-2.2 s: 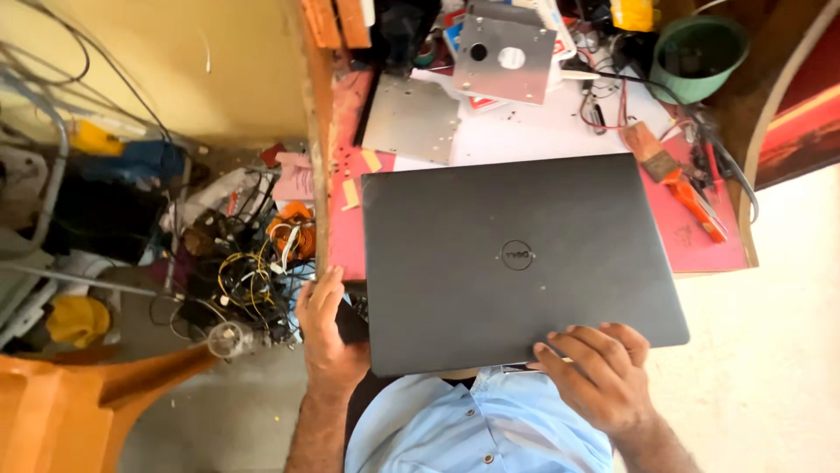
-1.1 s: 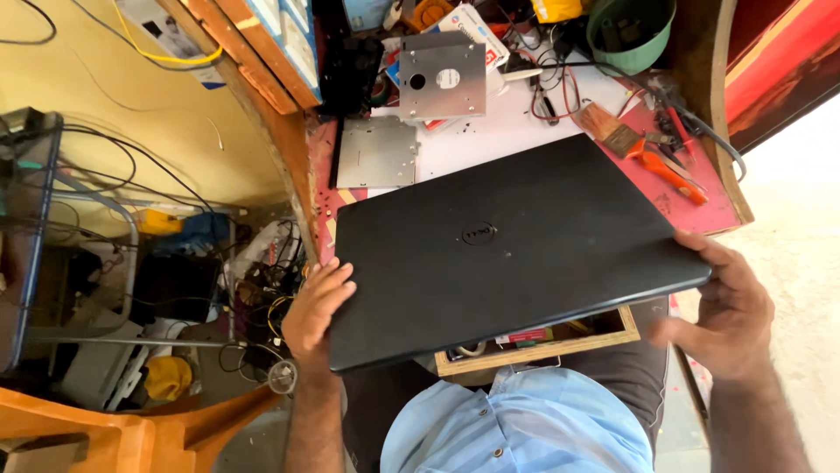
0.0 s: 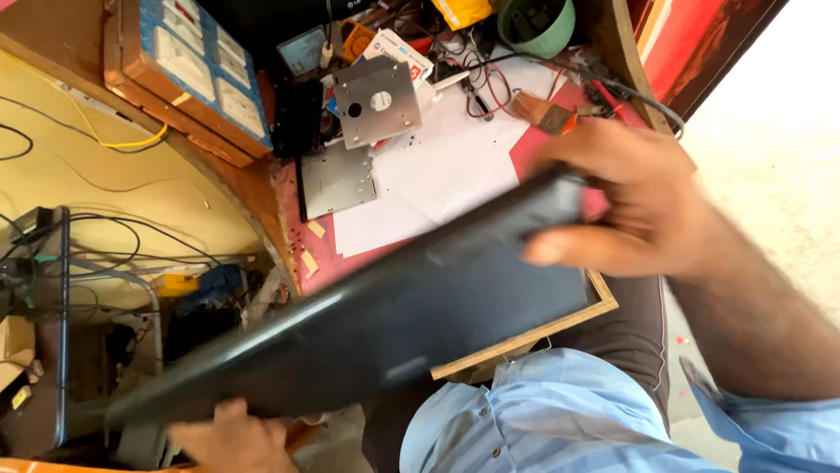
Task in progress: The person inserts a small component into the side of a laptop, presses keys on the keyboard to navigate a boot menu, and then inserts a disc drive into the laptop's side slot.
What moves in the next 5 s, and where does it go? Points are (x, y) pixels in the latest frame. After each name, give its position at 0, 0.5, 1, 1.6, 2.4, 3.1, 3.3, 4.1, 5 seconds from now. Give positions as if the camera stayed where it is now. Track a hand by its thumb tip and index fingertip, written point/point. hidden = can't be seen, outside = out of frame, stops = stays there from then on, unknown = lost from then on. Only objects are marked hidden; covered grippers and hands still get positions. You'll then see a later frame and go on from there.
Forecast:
black Dell laptop: (387, 328) (400, 376) (415, 393) (420, 390) (424, 391) (380, 428) (383, 427) (393, 404) (391, 421)
silver metal drive caddy: (377, 101) (377, 101) hidden hidden hidden (362, 91) (360, 84) (465, 116) (479, 145)
left hand: (239, 383)/(218, 372) (273, 371)/(298, 361) (326, 332)/(365, 314) (335, 331)/(371, 315) (336, 339)/(364, 319) (317, 412)/(349, 388) (319, 415)/(354, 391) (332, 408)/(367, 385) (326, 413)/(363, 387)
right hand: (526, 244)/(533, 171) (378, 247)/(377, 220) (325, 270)/(326, 256) (341, 257)/(325, 244) (360, 248)/(334, 251) (396, 112)/(365, 92) (400, 97)/(369, 81) (492, 147)/(498, 127) (521, 165)/(508, 158)

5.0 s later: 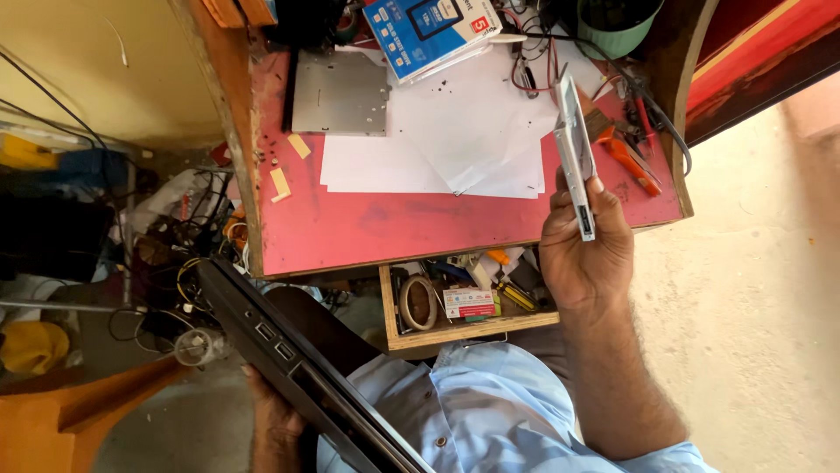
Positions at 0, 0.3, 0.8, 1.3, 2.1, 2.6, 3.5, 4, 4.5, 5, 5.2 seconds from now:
black Dell laptop: (315, 388) (307, 381) (337, 390) (329, 391) (318, 366) (363, 340) (345, 308) (345, 318) (344, 315) (342, 313) (334, 304)
silver metal drive caddy: (575, 151) (576, 147) (598, 214) (561, 213) (483, 191) (458, 234) (409, 274) (377, 314) (361, 328) (376, 305) (396, 273)
left hand: (243, 368)/(288, 345) (239, 367)/(283, 343) (245, 368)/(289, 337) (242, 372)/(286, 344) (257, 348)/(300, 328) (266, 325)/(309, 310) (224, 332)/(265, 322) (222, 337)/(264, 326) (219, 338)/(262, 330) (216, 335)/(255, 328) (201, 335)/(238, 325)
right hand: (599, 187)/(585, 174) (595, 183)/(579, 169) (595, 178)/(551, 162) (672, 190)/(532, 163) (529, 217)/(536, 156) (504, 251)/(537, 176) (442, 294)/(452, 206) (393, 351)/(394, 272) (363, 401)/(360, 303) (396, 356)/(389, 279) (415, 309)/(407, 261)

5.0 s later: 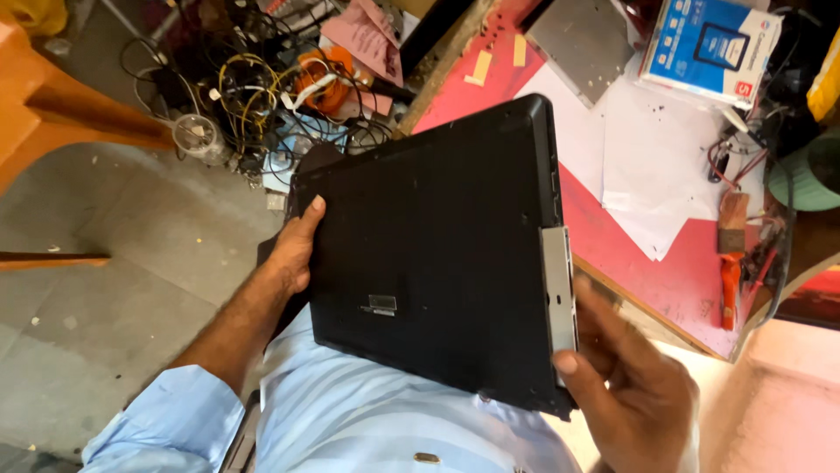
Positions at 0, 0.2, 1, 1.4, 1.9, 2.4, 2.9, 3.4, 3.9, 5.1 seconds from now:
black Dell laptop: (430, 252) (434, 242) (600, 228) (612, 248) (610, 241) (614, 249) (613, 255) stops
silver metal drive caddy: (559, 296) (576, 274) (680, 340) (688, 338) (682, 339) (687, 345) (671, 353) (672, 358) (677, 354) (677, 353)
left hand: (320, 198)/(343, 211) (316, 191)/(336, 200) (506, 130)/(498, 103) (557, 128)/(555, 84) (547, 128)/(537, 99) (553, 132)/(542, 102) (563, 137)/(545, 100) (562, 146)/(544, 109) (555, 137)/(538, 108) (562, 140)/(539, 111)
right hand: (551, 354)/(589, 282) (577, 319)/(592, 270) (672, 379)/(682, 343) (670, 373)/(682, 345) (658, 364)/(673, 337) (646, 374)/(680, 348) (641, 373)/(653, 378) (646, 376)/(669, 359) (637, 384)/(661, 373) (640, 380)/(656, 385)

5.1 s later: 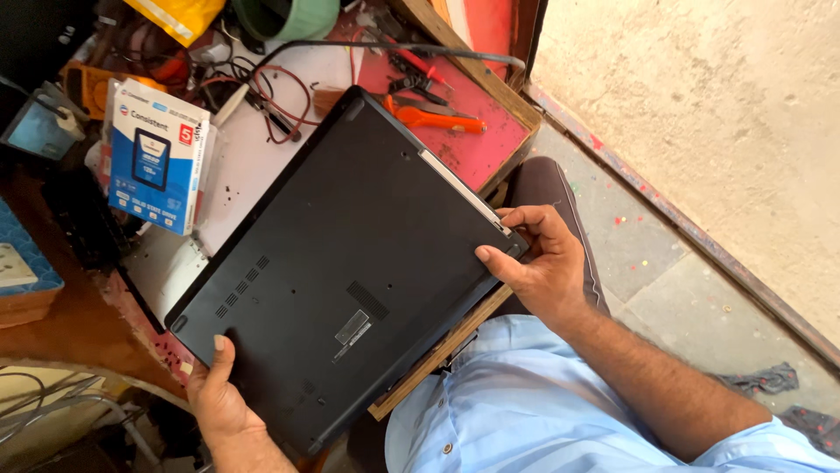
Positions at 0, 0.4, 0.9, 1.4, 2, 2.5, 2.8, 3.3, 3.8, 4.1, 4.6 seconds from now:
black Dell laptop: (341, 267) (337, 268) (336, 269) (333, 267) (330, 266) (330, 268) (331, 272) (299, 332) (263, 383) (278, 324) (284, 289)
left hand: (220, 335)/(219, 319) (220, 336)/(219, 316) (222, 339)/(219, 320) (219, 337)/(219, 321) (211, 334)/(213, 321) (217, 337)/(217, 322) (222, 338)/(215, 321) (173, 462)/(112, 451) outside (214, 451)/(187, 459) (245, 401)/(222, 405)
right hand: (482, 252)/(504, 217) (461, 255)/(455, 179) (472, 242)/(455, 183) (479, 238)/(472, 192) (501, 259)/(503, 210) (492, 247)/(489, 198) (490, 241)/(483, 193) (480, 257)/(464, 191) (358, 215)/(338, 176) (368, 194)/(343, 159) (384, 181)/(328, 159)

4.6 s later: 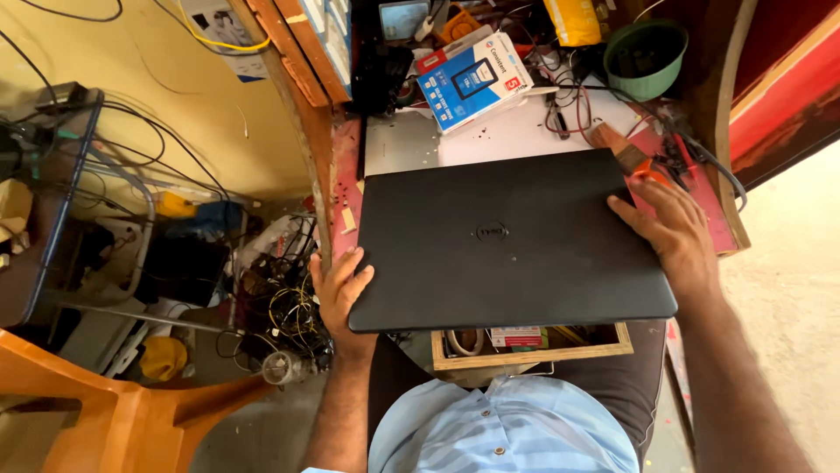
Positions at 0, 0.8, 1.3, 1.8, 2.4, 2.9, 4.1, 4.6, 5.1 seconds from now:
black Dell laptop: (499, 240) (493, 245) (483, 249) (492, 260) (487, 230) (481, 238) (496, 252) (464, 257) (454, 255)
left hand: (381, 282)/(371, 270) (410, 327)/(355, 275) (422, 358)/(348, 278) (423, 354)/(346, 311) (426, 334)/(352, 289) (415, 332)/(344, 290) (348, 328)/(322, 300) (288, 285)/(287, 285) (264, 272)/(282, 279)
right hand: (628, 239)/(614, 197) (506, 348)/(480, 294) (522, 301)/(505, 249) (602, 341)/(645, 282) (594, 314)/(647, 248) (581, 321)/(645, 255) (629, 304)/(675, 253) (637, 357)/(634, 275) (621, 333)/(632, 257)

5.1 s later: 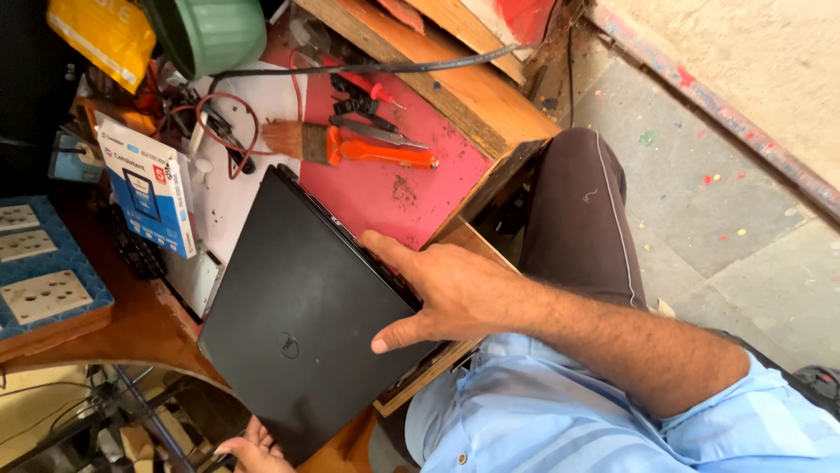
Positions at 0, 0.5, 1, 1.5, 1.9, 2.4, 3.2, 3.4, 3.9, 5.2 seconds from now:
black Dell laptop: (304, 319) (290, 324) (261, 342) (282, 333) (258, 345) (247, 359) (173, 439) (172, 458) (131, 424) (134, 379)
left hand: (217, 446)/(262, 408) (289, 429)/(280, 430) (252, 447)/(242, 434) (244, 465)/(231, 455) outside/(250, 463) outside outside/(223, 469) (257, 472)/(236, 469) (266, 467)/(259, 447) (284, 448)/(277, 433)
right hand: (384, 353)/(370, 237) (368, 362)/(350, 268) (254, 222)/(205, 156) (315, 176)/(291, 118) (365, 277)/(359, 216) (370, 319)/(372, 235) outside (118, 472)/outside outside outside

